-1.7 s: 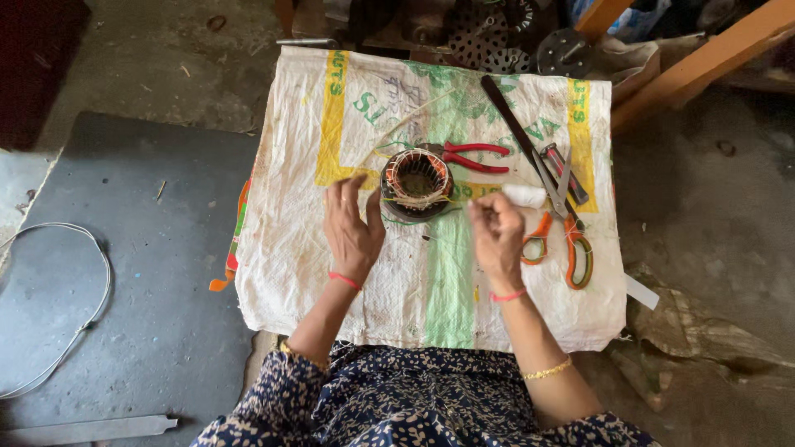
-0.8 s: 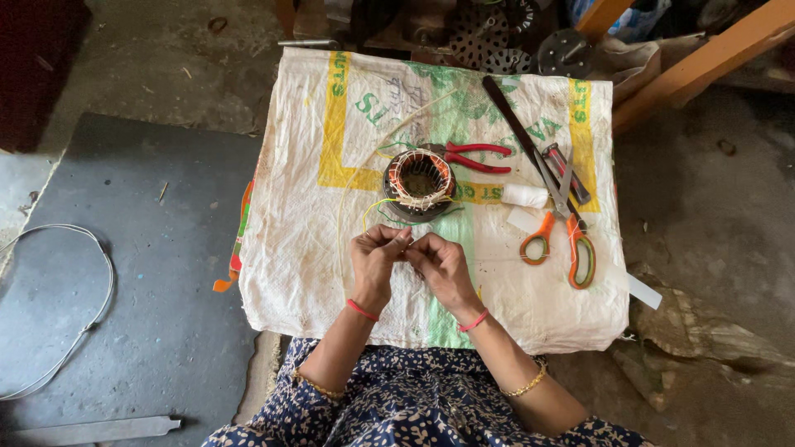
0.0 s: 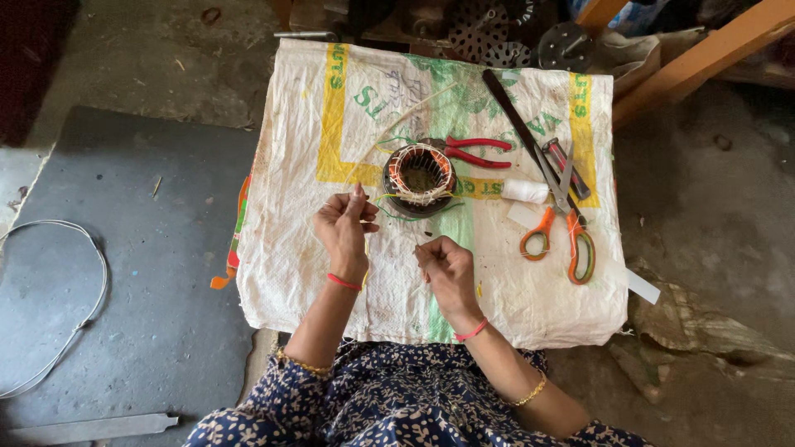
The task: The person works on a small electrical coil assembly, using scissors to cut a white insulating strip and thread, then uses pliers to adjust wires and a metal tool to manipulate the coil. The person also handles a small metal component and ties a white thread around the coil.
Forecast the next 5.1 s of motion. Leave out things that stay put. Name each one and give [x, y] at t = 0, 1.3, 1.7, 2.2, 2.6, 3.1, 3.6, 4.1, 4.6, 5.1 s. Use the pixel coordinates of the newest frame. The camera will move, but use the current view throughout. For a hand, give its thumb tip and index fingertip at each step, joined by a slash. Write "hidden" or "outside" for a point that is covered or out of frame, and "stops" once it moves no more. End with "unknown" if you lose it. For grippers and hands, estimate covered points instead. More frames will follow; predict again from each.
white binding thread: [388, 219] [423, 233] [438, 234] [438, 235] [445, 221] [430, 236] [451, 235] [453, 236] [450, 249] [446, 257]
thin metal wire needle: hidden [408, 232] [398, 219] [407, 222] [411, 236] [426, 241] [447, 239] [448, 241] [446, 249] [443, 258]
left hand: [361, 190]/[369, 204] [396, 231]/[397, 237] [391, 224]/[392, 228] [395, 224]/[396, 229] [404, 238]/[402, 241] [420, 247]/[422, 247] [443, 242]/[444, 245] [443, 245]/[445, 246] [433, 257]/[440, 253] [436, 259]/[439, 256]
right hand: [418, 250]/[420, 257] [443, 236]/[445, 233] [442, 240]/[443, 238] [440, 241]/[442, 239] [440, 235]/[444, 222] [436, 235]/[438, 230] [456, 238]/[456, 229] [455, 234]/[458, 231] [460, 243]/[460, 257] [452, 261]/[455, 249]

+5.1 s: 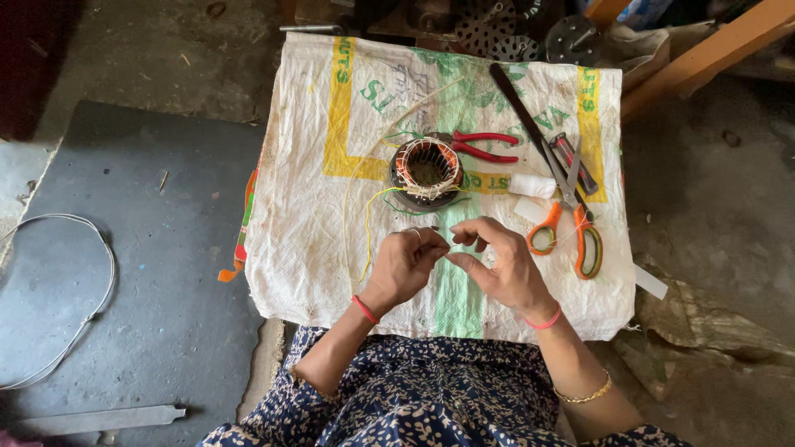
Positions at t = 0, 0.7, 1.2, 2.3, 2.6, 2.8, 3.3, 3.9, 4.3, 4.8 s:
white binding thread: [450, 250] [458, 264] [460, 270] [461, 252] [458, 247] [452, 244] [446, 206] [452, 198] [419, 180] [417, 183]
thin metal wire needle: [447, 251] [455, 266] [456, 272] [454, 253] [454, 250] [439, 240] [406, 220] [409, 209] [410, 200] [414, 204]
left hand: [439, 252]/[443, 249] [446, 272]/[449, 273] [447, 275]/[451, 275] [447, 252]/[450, 256] [448, 253]/[448, 255] [433, 256]/[439, 251] [394, 225]/[395, 229] [400, 215]/[400, 217] [408, 204]/[403, 210] [417, 198]/[399, 200]
right hand: [456, 254]/[459, 241] [476, 264]/[464, 260] [467, 272]/[468, 267] [461, 254]/[464, 244] [458, 251]/[467, 245] [453, 247]/[463, 251] [479, 197]/[479, 207] [482, 193]/[487, 199] [431, 169]/[424, 161] [427, 174]/[418, 169]

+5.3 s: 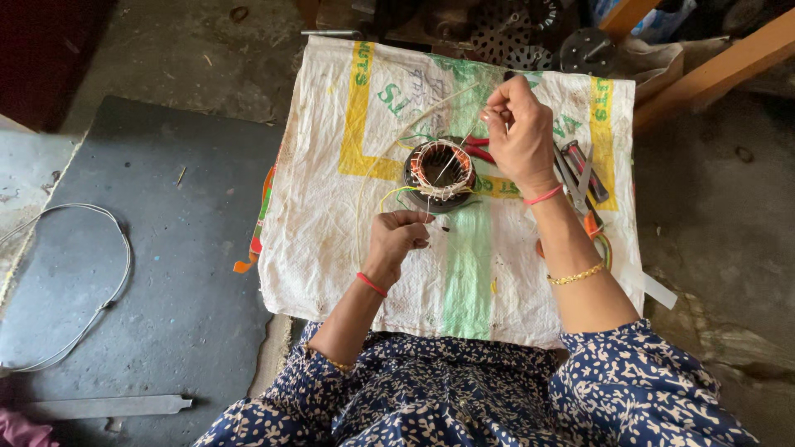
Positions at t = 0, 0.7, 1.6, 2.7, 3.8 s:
white binding thread: [455, 156] [606, 172] [440, 195] [585, 208] [455, 182]
thin metal wire needle: [427, 211] [372, 218] [403, 216] [410, 215] [415, 228]
left hand: [425, 229]/[429, 221] [363, 215]/[369, 223] [399, 219]/[395, 233] [404, 222]/[398, 225] [410, 226]/[406, 238]
right hand: [487, 107]/[495, 102] [749, 127]/[764, 125] [449, 191]/[452, 181] [711, 224]/[724, 221] [480, 159]/[485, 165]

